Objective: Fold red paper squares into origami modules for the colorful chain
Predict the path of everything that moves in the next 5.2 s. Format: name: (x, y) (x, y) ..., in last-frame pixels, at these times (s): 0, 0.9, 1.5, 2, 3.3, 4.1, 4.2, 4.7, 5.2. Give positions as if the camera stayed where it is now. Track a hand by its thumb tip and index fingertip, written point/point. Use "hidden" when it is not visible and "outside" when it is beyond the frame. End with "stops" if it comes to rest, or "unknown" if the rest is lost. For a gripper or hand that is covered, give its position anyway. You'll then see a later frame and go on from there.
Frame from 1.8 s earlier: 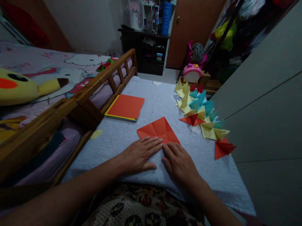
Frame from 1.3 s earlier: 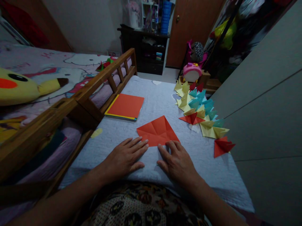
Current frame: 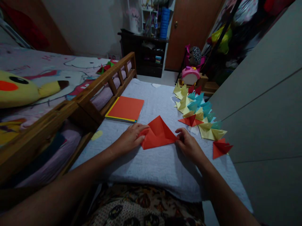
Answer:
left hand: (144, 136)/(151, 128) (149, 135)/(153, 124) (143, 153)/(155, 142) (151, 150)/(156, 150) (151, 142)/(156, 137) (150, 142)/(153, 142) (150, 142)/(153, 142) (149, 140)/(153, 140) (150, 140)/(152, 140)
right hand: (177, 140)/(175, 134) (166, 143)/(160, 144) (173, 148)/(168, 149) (174, 148)/(170, 147) (176, 143)/(175, 145) stops

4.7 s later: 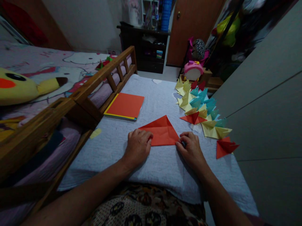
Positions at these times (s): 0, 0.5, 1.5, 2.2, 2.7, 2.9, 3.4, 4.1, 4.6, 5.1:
left hand: (150, 139)/(153, 139) (150, 139)/(153, 138) (153, 144)/(153, 143) (152, 145)/(154, 141) (152, 146)/(156, 142) (156, 149)/(162, 143) (161, 165)/(165, 144) (163, 164)/(165, 146) stops

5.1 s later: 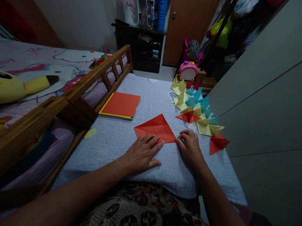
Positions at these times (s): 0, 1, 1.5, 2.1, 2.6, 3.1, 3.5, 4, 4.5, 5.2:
right hand: (177, 138)/(177, 141) (163, 163)/(162, 144) (176, 144)/(173, 139) (177, 138)/(175, 140) (175, 140)/(173, 142) (174, 138)/(173, 141) (174, 139)/(173, 141) (172, 140)/(174, 141) (178, 137)/(178, 138) (166, 148)/(159, 145)

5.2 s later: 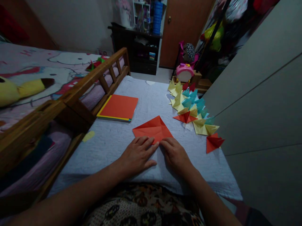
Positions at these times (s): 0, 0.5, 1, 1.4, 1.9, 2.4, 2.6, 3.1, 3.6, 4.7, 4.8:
left hand: (155, 162)/(158, 144) (139, 160)/(142, 149) (138, 159)/(141, 150) (139, 134)/(144, 127) (143, 132)/(150, 129) (148, 151)/(148, 133) (140, 149)/(147, 135) (148, 144)/(148, 144) (149, 144)/(148, 146) (146, 134)/(143, 138) (146, 135)/(143, 138)
right hand: (164, 148)/(157, 146) (151, 157)/(149, 144) (178, 151)/(173, 144) (170, 144)/(165, 135) (169, 139)/(162, 138) (165, 143)/(161, 143) (164, 144)/(162, 144) (170, 143)/(165, 135) (167, 143)/(163, 140) (170, 139)/(169, 141) (170, 139)/(170, 141)

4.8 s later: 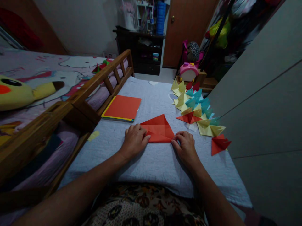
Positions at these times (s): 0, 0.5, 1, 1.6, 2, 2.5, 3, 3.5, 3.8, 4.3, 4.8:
left hand: (149, 135)/(146, 138) (148, 133)/(145, 137) (148, 132)/(145, 136) (147, 132)/(146, 128) (150, 134)/(151, 136) (157, 159)/(158, 140) (158, 158)/(158, 141) (160, 163)/(164, 142) (162, 162)/(165, 142) stops
right hand: (173, 139)/(173, 142) (174, 139)/(174, 141) (174, 139)/(174, 141) (173, 140)/(174, 141) (173, 140)/(174, 141) (174, 140)/(174, 142) (174, 139)/(174, 141) (174, 139)/(174, 142) (174, 139)/(174, 142) (178, 139)/(178, 141) (170, 139)/(175, 134)

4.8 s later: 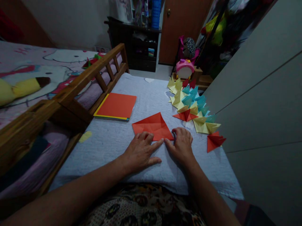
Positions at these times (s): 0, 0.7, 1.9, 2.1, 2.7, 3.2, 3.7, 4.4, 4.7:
left hand: (160, 161)/(163, 140) (160, 161)/(163, 141) (149, 158)/(149, 142) (141, 157)/(141, 143) (139, 157)/(139, 144) (136, 151)/(138, 143) (139, 142)/(144, 135) (140, 129)/(142, 133) (135, 131)/(136, 134)
right hand: (167, 138)/(171, 132) (173, 138)/(174, 132) (159, 147)/(154, 143) (154, 150)/(147, 139) (165, 153)/(163, 141) (168, 143)/(166, 137) (162, 140)/(159, 142) (171, 150)/(164, 151) (162, 152)/(155, 152)

